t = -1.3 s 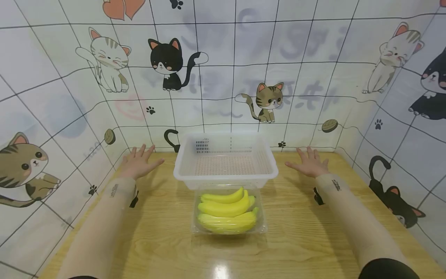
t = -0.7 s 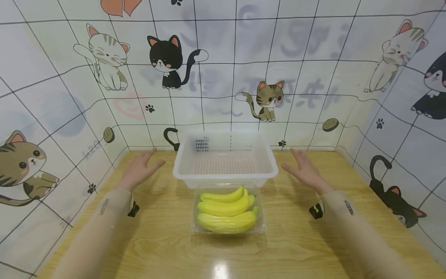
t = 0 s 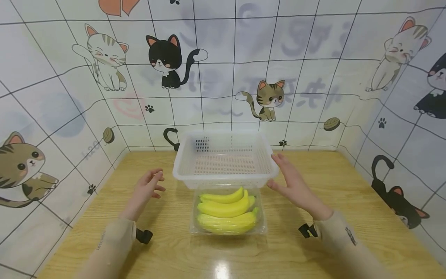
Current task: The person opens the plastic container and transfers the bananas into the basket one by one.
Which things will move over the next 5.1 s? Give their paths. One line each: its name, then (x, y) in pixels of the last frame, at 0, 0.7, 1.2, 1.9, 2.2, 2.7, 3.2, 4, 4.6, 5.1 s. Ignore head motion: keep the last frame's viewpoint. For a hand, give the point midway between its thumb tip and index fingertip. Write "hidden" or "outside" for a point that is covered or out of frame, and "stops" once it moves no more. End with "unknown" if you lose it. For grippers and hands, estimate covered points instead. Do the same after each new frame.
left hand: (165, 172) (187, 193) (195, 203) (195, 209) (195, 209) (195, 212) (194, 215) stops
right hand: (272, 169) (236, 199) (209, 217) (205, 218) unknown

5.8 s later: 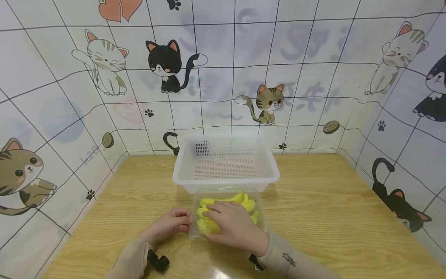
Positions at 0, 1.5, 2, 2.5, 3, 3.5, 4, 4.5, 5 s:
left hand: (194, 222) (194, 223) (193, 223) (193, 222) (193, 222) (192, 226) (190, 232) stops
right hand: (208, 224) (210, 220) (214, 217) (221, 209) (228, 201) (230, 200) (234, 195) (239, 188) (244, 183)

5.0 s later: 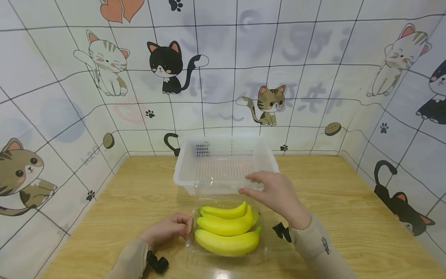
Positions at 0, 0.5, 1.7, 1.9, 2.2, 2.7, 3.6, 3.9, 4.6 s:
clear plastic clamshell container: (227, 223) (229, 225) (232, 229) (234, 229) (238, 229) (239, 236) (237, 238) (235, 237) (232, 233)
left hand: (189, 234) (188, 234) (189, 233) (190, 233) (190, 232) (192, 229) (196, 208) (198, 204) (197, 196)
right hand: (246, 185) (254, 179) (269, 182) (272, 183) (276, 186) (287, 208) (296, 247) (297, 252) (288, 249)

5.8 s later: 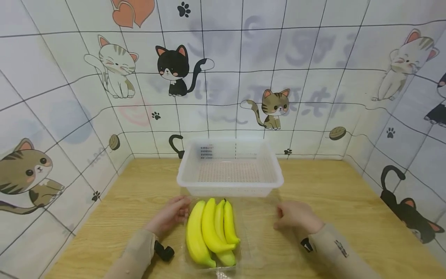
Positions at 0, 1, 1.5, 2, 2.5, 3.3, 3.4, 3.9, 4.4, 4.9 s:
yellow banana: (210, 232) (210, 232) (210, 232) (210, 232) (210, 232) (210, 232) (210, 232) (219, 221) (218, 221) (222, 220)
right hand: (282, 224) (259, 207) (224, 211) (213, 220) (215, 222) (215, 228) stops

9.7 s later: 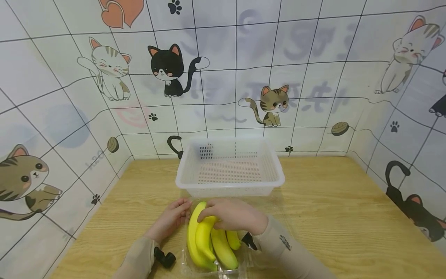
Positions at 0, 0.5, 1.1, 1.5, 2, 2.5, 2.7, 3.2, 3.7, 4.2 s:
yellow banana: (203, 233) (204, 230) (204, 226) (208, 223) (209, 219) (212, 214) (211, 212) (215, 201) (211, 191) (211, 186)
right hand: (210, 225) (211, 221) (210, 215) (215, 213) (216, 210) (217, 205) (217, 202) (219, 193) (216, 185) (217, 180)

